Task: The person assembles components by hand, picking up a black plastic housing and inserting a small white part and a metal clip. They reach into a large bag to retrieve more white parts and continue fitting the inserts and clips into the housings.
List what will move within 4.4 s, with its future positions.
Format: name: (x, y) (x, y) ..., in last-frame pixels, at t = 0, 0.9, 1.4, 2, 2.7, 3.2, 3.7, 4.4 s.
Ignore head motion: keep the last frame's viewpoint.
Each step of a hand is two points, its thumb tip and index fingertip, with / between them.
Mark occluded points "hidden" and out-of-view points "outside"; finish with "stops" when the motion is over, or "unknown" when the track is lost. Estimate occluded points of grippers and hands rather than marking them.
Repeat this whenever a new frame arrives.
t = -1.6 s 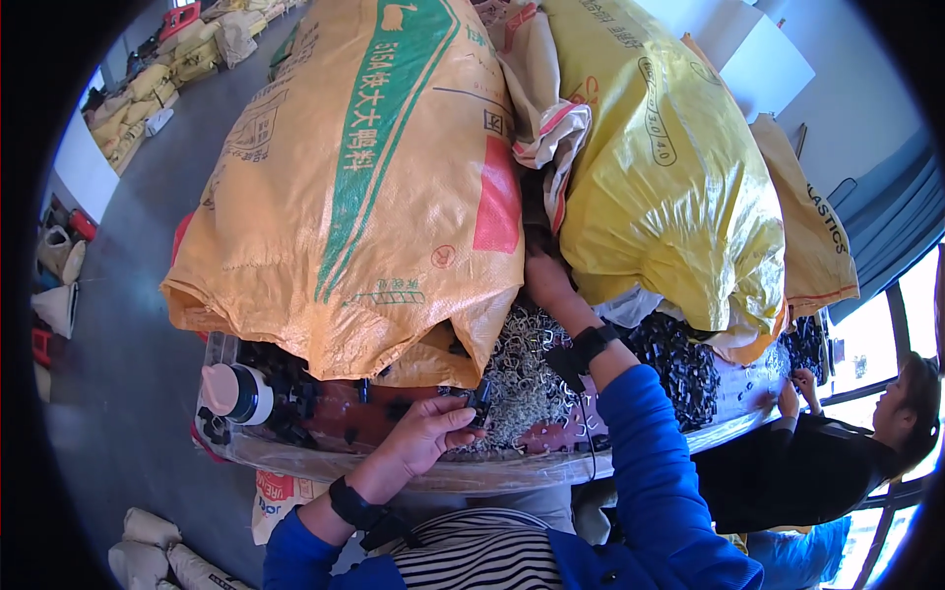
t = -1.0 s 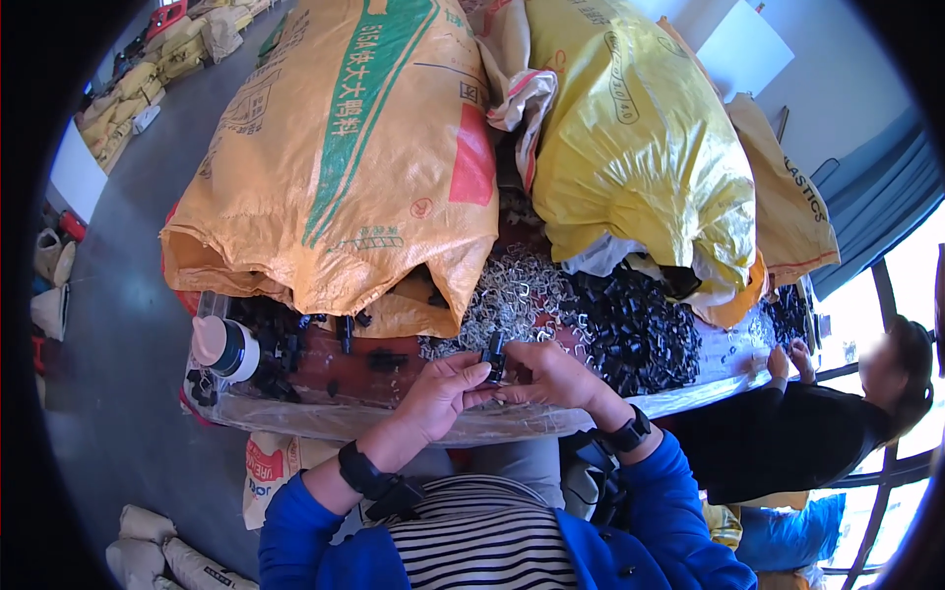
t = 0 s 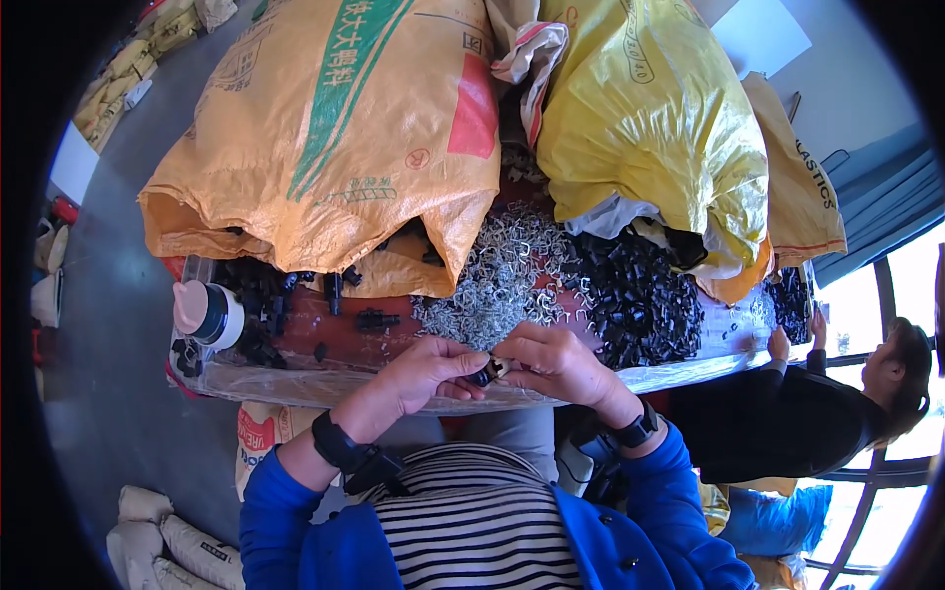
black plastic housing: (483, 373) (496, 363) (492, 355) (496, 345) (504, 357) (493, 329) (486, 332) (486, 361)
small off-white plastic insert: (498, 367) (493, 369) (488, 363) (493, 351) hidden hidden (478, 339) hidden
small black plastic cap: hidden hidden (557, 269) (505, 356) hidden hidden hidden hidden
black plastic outer sleeve: hidden hidden hidden hidden hidden hidden (641, 249) (511, 360)
left hand: (481, 355)/(489, 366) (484, 363)/(493, 367) (477, 356)/(488, 358) (485, 350)/(494, 346) (496, 351)/(507, 356) (484, 336)/(494, 340) (478, 341)/(482, 331) (480, 361)/(487, 351)
right hand: (512, 379)/(502, 352) (575, 290)/(575, 281) (570, 286)/(571, 278) (512, 359)/(509, 345) (504, 372)/(512, 341) (620, 218)/(629, 205) (629, 262)/(646, 241) (526, 371)/(516, 342)

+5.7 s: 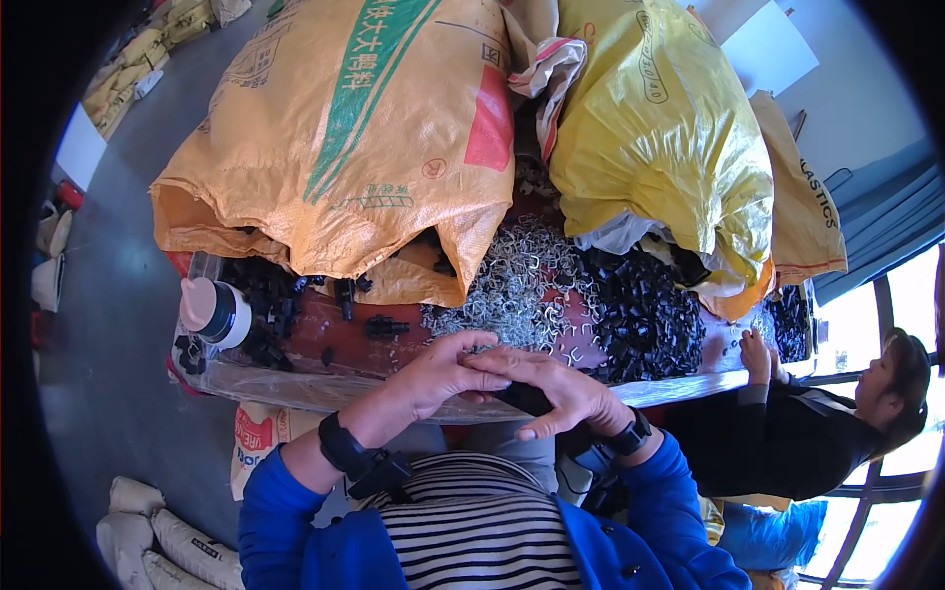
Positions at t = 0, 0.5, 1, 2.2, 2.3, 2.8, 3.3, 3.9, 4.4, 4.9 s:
black plastic housing: (387, 327) (387, 327) (387, 327) (388, 336) (388, 333) (459, 363) (483, 376) (465, 380) (484, 363) (509, 373)
left hand: (501, 378)/(501, 345) (477, 324)/(498, 315) (499, 336)/(525, 306) (384, 353)/(387, 328) (389, 356)/(390, 332) (476, 385)/(478, 366) (507, 385)/(503, 372) (495, 386)/(485, 379) (508, 375)/(498, 370) (494, 371)/(509, 365)
right hand: (521, 443)/(478, 364) (512, 419)/(493, 370) (500, 425)/(486, 394) (534, 373)/(540, 369) (519, 366)/(528, 364) (506, 383)/(506, 379) (517, 377)/(503, 384) (500, 383)/(490, 384) (513, 375)/(503, 373) (513, 394)/(519, 387)

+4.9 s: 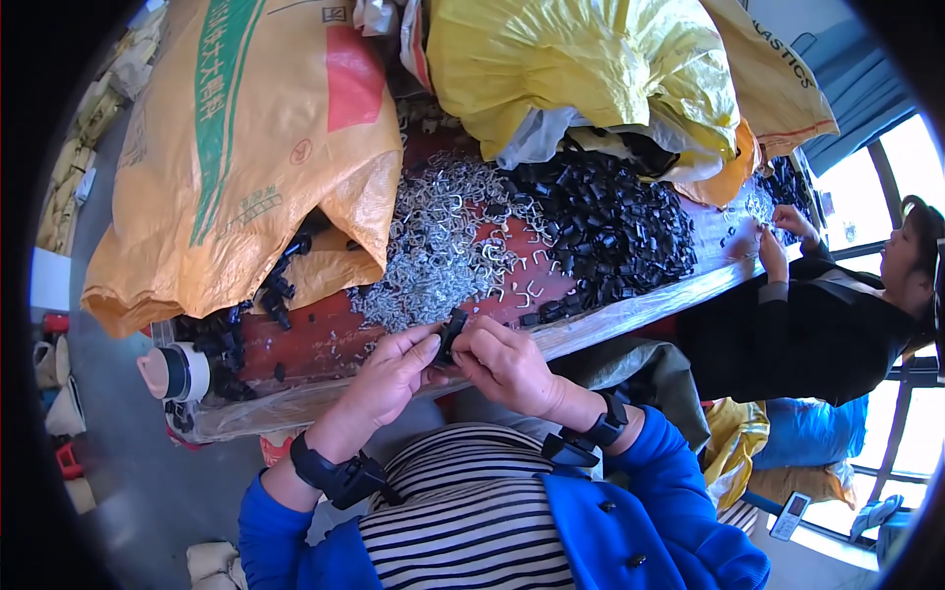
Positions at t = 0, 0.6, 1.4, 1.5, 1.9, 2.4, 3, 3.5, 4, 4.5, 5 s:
black plastic housing: (450, 335) (452, 337) (435, 329) (432, 325) (436, 316) (437, 307) (448, 333) (437, 325) (429, 317) (434, 327) (444, 327)
U-shaped metal clip: hidden hidden hidden hidden hidden (490, 277) (477, 305) (467, 325) (459, 321) (469, 339) hidden
left hand: (432, 338)/(453, 325) (447, 354)/(466, 344) (426, 331)/(444, 327) (422, 329)/(439, 325) (425, 322)/(441, 318) (427, 314)/(441, 309) (437, 334)/(465, 325) (418, 323)/(448, 314) (413, 322)/(432, 296) (420, 330)/(444, 316) (432, 335)/(448, 323)
right hand: (460, 358)/(463, 349) (461, 363)/(467, 360) (506, 256)/(511, 250) (506, 266)/(513, 257) (492, 263)/(494, 252) (498, 272)/(494, 285) (477, 314)/(467, 324) (469, 327)/(467, 321) (472, 318)/(465, 323) (469, 331)/(467, 331) (467, 337)/(468, 332)

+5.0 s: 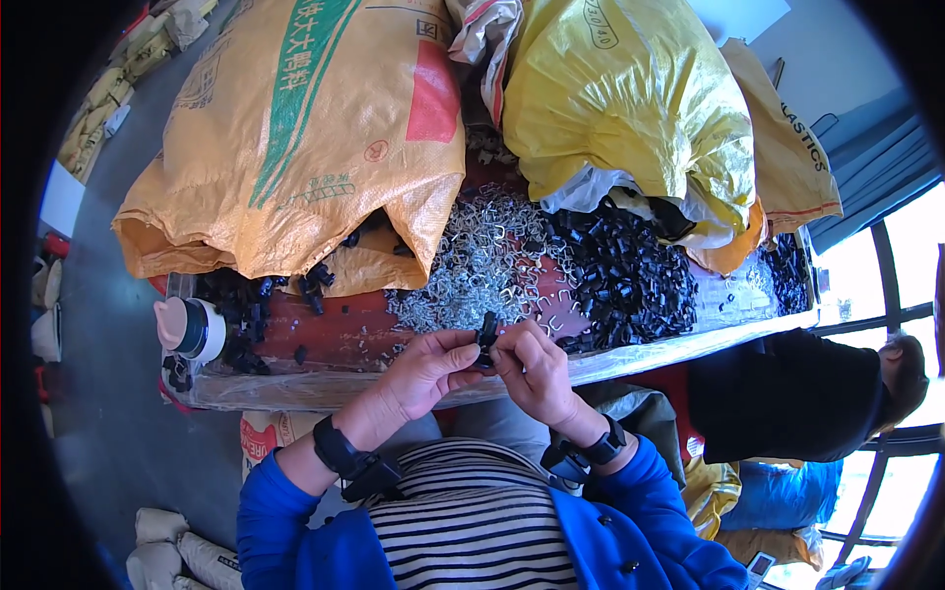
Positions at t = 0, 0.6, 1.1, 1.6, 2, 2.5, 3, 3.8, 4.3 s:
black plastic housing: (486, 339) (487, 343) (408, 324) (397, 320) stops
large yellow woven sack: (628, 97) (628, 97) (628, 97) (628, 97) (641, 62) (640, 71) (640, 69) (641, 71) (636, 66)
heap of off-white plastic inserts: hidden hidden hidden hidden (538, 177) (538, 177) (538, 177) (539, 179) (518, 185)
left hand: (468, 346)/(482, 338) (473, 352)/(485, 349) (404, 340)/(413, 335) (399, 340)/(409, 339) (397, 337)/(407, 332) (393, 335)/(404, 334) stops
right hand: (498, 353)/(502, 349) (491, 365)/(503, 355) (482, 187)/(481, 170) (454, 151)/(448, 131) (557, 174)/(555, 147) (614, 110)/(626, 102) (549, 165)/(555, 159) (542, 135)/(546, 120) (530, 156)/(534, 132)

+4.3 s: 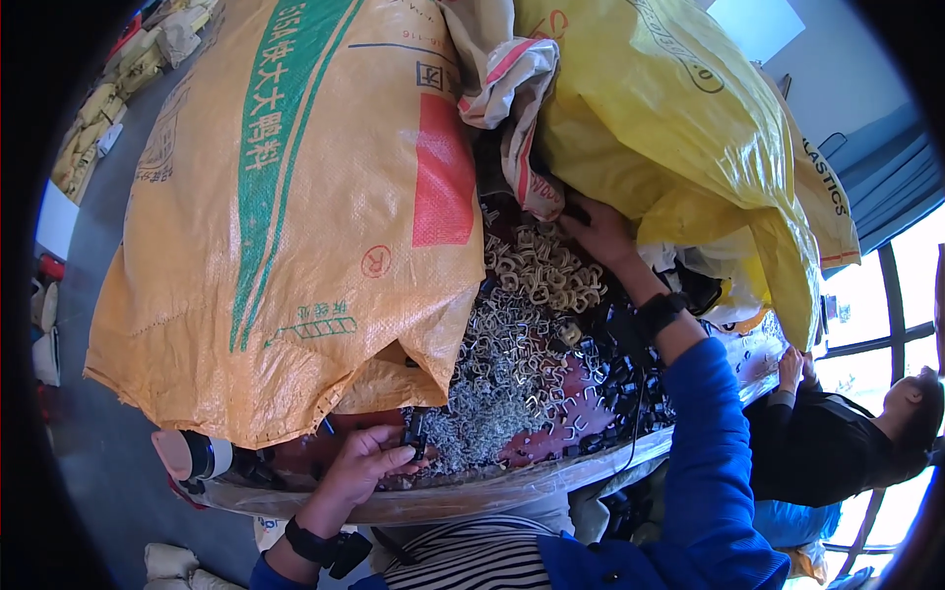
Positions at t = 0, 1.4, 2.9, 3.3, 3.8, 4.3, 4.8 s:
black plastic housing: (415, 434) (482, 280) (411, 54) (437, 161) (474, 386) (482, 188) (453, 216)
large yellow woven sack: (676, 118) (681, 90) (750, 79) (741, 120) (781, 228) stops
white woven sack with red stripe: (509, 86) (539, 83) (578, 107) (553, 141) (559, 128) (557, 136) (519, 139)
heap of off-white plastic inserts: (546, 270) (532, 286) (532, 286) (532, 286) (532, 286) (532, 286) (500, 285)
left hand: (411, 451)/(420, 443) (473, 300)/(480, 260) (401, 91)/(400, 61) (430, 208)/(424, 160) (476, 413)/(466, 376) (488, 212)/(472, 194) (456, 237)/(442, 216)
right hand: (557, 226)/(560, 195) (605, 103)/(591, 82) (719, 123)/(714, 103) (669, 209)/(669, 189) (567, 300)/(575, 274) (502, 229)/(501, 184) (503, 270)/(497, 234)

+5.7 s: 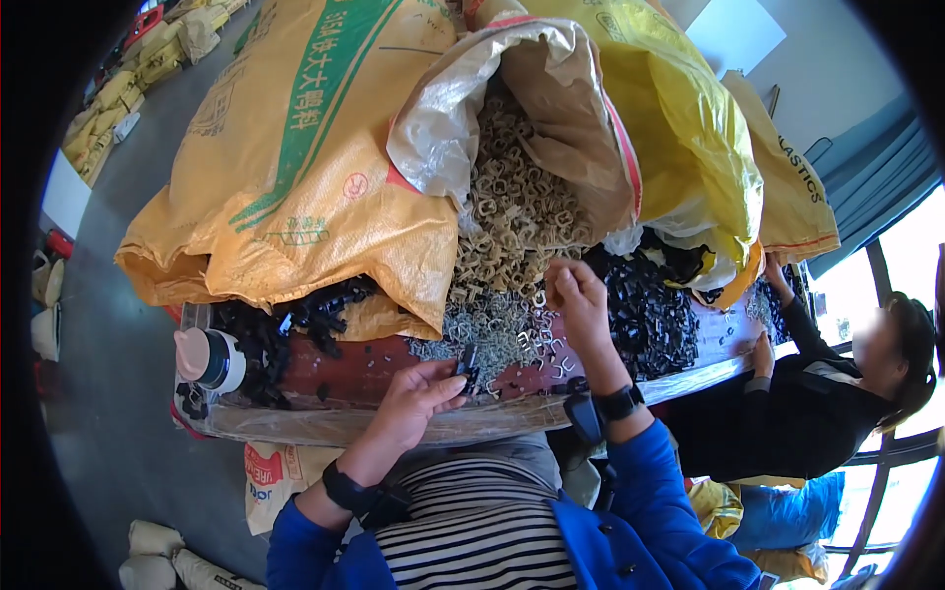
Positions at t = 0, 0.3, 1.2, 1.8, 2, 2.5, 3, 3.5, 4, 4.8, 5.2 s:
black plastic housing: (467, 370) (508, 350) (509, 347) (519, 365) (514, 365) (522, 372) (522, 376) (486, 342) (492, 345) (532, 353) (529, 363)
small off-white plastic insert: hidden (531, 349) (524, 350) (530, 376) (539, 372) (550, 375) (519, 389) (485, 348) (489, 352) (528, 363) hidden
left hand: (457, 378)/(465, 367) (495, 360)/(506, 349) (502, 366)/(508, 346) (503, 374)/(510, 364) (499, 373)/(508, 367) (508, 375)/(514, 372) (510, 382)/(516, 379) (478, 343)/(486, 344) (484, 349)/(491, 348) (523, 365)/(528, 358) (508, 360)/(518, 356)
right hand: (559, 274)/(549, 271) (543, 327)/(525, 325) (527, 353)/(522, 355) (544, 373)/(536, 372) (553, 367)/(548, 373) (561, 370)/(554, 372) (539, 383)/(548, 375) (562, 389)/(568, 381) (558, 383)/(566, 374) (543, 380)/(543, 365) (540, 360)/(550, 343)

